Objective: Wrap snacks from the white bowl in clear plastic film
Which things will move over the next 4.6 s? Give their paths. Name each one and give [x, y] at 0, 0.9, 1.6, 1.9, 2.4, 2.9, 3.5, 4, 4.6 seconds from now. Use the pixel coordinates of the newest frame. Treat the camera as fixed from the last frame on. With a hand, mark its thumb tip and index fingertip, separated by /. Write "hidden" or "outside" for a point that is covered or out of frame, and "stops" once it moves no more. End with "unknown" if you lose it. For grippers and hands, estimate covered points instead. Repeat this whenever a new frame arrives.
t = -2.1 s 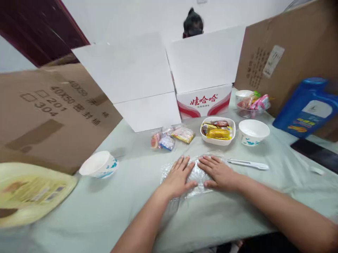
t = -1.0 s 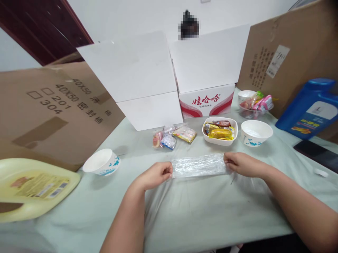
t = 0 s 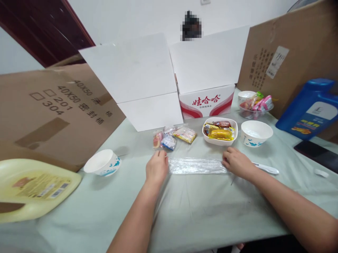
clear plastic film sheet: [196, 167] [215, 178] [214, 181] [205, 173] [208, 173] [207, 170] [201, 172] [214, 180] [254, 129]
left hand: [166, 158]/[167, 157] [209, 209]/[226, 199] [208, 186]/[210, 184] [198, 176]/[202, 178] [199, 183]/[204, 184] [201, 178]/[208, 175] [198, 172]/[199, 175] [193, 168]/[196, 169] [193, 169]/[196, 171]
right hand: [223, 160]/[225, 162] [215, 154]/[210, 158] [212, 154]/[209, 150] [213, 195]/[204, 182] [211, 167]/[208, 168] [207, 163]/[206, 163] [203, 172]/[196, 166] [219, 186]/[212, 178] [255, 128]/[252, 128]

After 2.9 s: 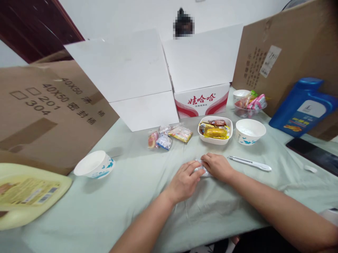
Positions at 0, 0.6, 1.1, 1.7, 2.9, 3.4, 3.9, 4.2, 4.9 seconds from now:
clear plastic film sheet: [203, 169] [197, 171] [209, 179] [248, 127] hidden hidden hidden hidden hidden
clear plastic film sheet: [180, 133] [180, 133] [180, 133] [180, 133] [191, 155] [197, 159] [197, 161] [190, 161] [194, 175]
bunch of yellow snack sticks: [181, 134] [181, 134] [181, 134] [181, 134] [192, 157] [198, 160] [198, 163] [191, 163] [193, 169]
white utility knife: [251, 163] [251, 163] [251, 163] [251, 163] [251, 163] [241, 163] [214, 160] [240, 158] [244, 163]
left hand: [196, 177]/[204, 174] [194, 172]/[195, 175] [189, 167]/[191, 168] [189, 169]/[192, 170] [186, 172]/[192, 160] [189, 176]/[197, 166] [188, 169]/[187, 156] [169, 161]/[170, 158] [188, 178]/[187, 170]
right hand: [203, 162]/[202, 162] [198, 172]/[192, 165] [215, 185]/[208, 177] [250, 126]/[247, 126] [201, 163]/[191, 158] [245, 164]/[242, 160] [221, 161]/[216, 157] [237, 157]/[236, 153] [218, 178]/[207, 183]

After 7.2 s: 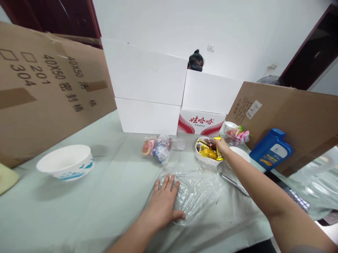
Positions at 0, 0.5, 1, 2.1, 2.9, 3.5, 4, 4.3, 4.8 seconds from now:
clear plastic film sheet: [192, 195] [187, 189] [192, 195] [199, 200] [194, 193] [192, 187] [194, 188] [191, 190] [197, 191]
left hand: [183, 217]/[179, 182] [182, 217]/[179, 183] [176, 198]/[174, 192] [165, 236]/[180, 218] [172, 195]/[172, 181] [169, 183]/[166, 172] [167, 191]/[170, 183] [165, 188]/[164, 186] [191, 212]/[192, 188]
right hand: [212, 137]/[213, 138] [210, 141]/[210, 138] [225, 199]/[220, 205] [230, 222]/[233, 219] [219, 179]/[218, 180] [215, 183]/[213, 175] [219, 176]/[217, 178] [215, 176]/[216, 178] [222, 172]/[222, 172]

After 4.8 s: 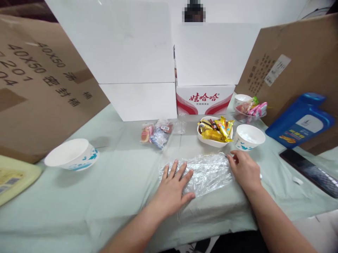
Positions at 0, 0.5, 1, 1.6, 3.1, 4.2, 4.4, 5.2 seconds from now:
clear plastic film sheet: [200, 175] [191, 172] [192, 166] [198, 176] [203, 175] [193, 170] [195, 174] [188, 172]
left hand: [194, 194]/[194, 172] [183, 194]/[181, 178] [165, 181]/[169, 184] [168, 168]/[168, 165] [201, 210]/[209, 196] [188, 180]/[192, 181] [187, 179]/[188, 174] [186, 177]/[186, 182]
right hand: [228, 155]/[229, 154] [206, 200]/[202, 165] [221, 178]/[215, 178] [227, 173]/[220, 166] [207, 148]/[203, 143] [198, 185]/[193, 184] [199, 174]/[194, 166] [194, 180]/[188, 177]

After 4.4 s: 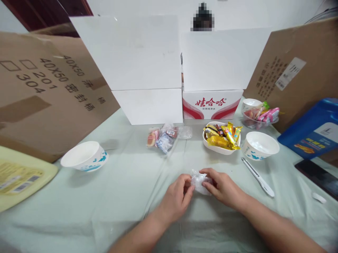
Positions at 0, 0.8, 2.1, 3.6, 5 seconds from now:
clear plastic film sheet: [200, 182] [192, 180] hidden hidden hidden
clear plastic film sheet: [177, 131] [177, 131] [172, 131] [199, 189] [197, 189]
red-brown snack packet: [171, 131] [171, 131] [167, 131] [197, 194] [194, 193]
left hand: [191, 187]/[193, 182] [190, 185]/[190, 190] [194, 193]/[193, 188] [194, 195]/[203, 182] [185, 179]/[186, 180]
right hand: [204, 182]/[199, 174] [199, 189]/[193, 185] [184, 140]/[169, 127] [201, 183]/[197, 168] [212, 191]/[214, 166]

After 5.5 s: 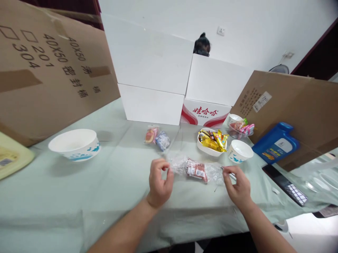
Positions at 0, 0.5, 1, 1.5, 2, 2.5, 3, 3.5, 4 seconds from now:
clear plastic film sheet: [196, 171] [192, 168] [196, 180] [199, 185] [199, 186] [201, 188] [200, 181] [199, 188] [196, 177]
red-brown snack packet: [196, 171] [195, 169] [196, 170] [195, 170] [199, 174] [216, 151] [210, 135] stops
left hand: [171, 170]/[170, 166] [182, 174]/[184, 167] [189, 187]/[199, 179] [186, 181]/[191, 164] [180, 180]/[186, 175] [176, 190]/[177, 193] [182, 203]/[187, 175] [172, 200]/[173, 199] [174, 169]/[168, 168]
right hand: [224, 174]/[222, 170] [201, 167]/[200, 160] [200, 220]/[194, 220] [194, 183]/[196, 156] [203, 183]/[197, 165] [215, 152]/[215, 141] [207, 154]/[204, 152] [221, 193]/[209, 177] [223, 185]/[219, 188]

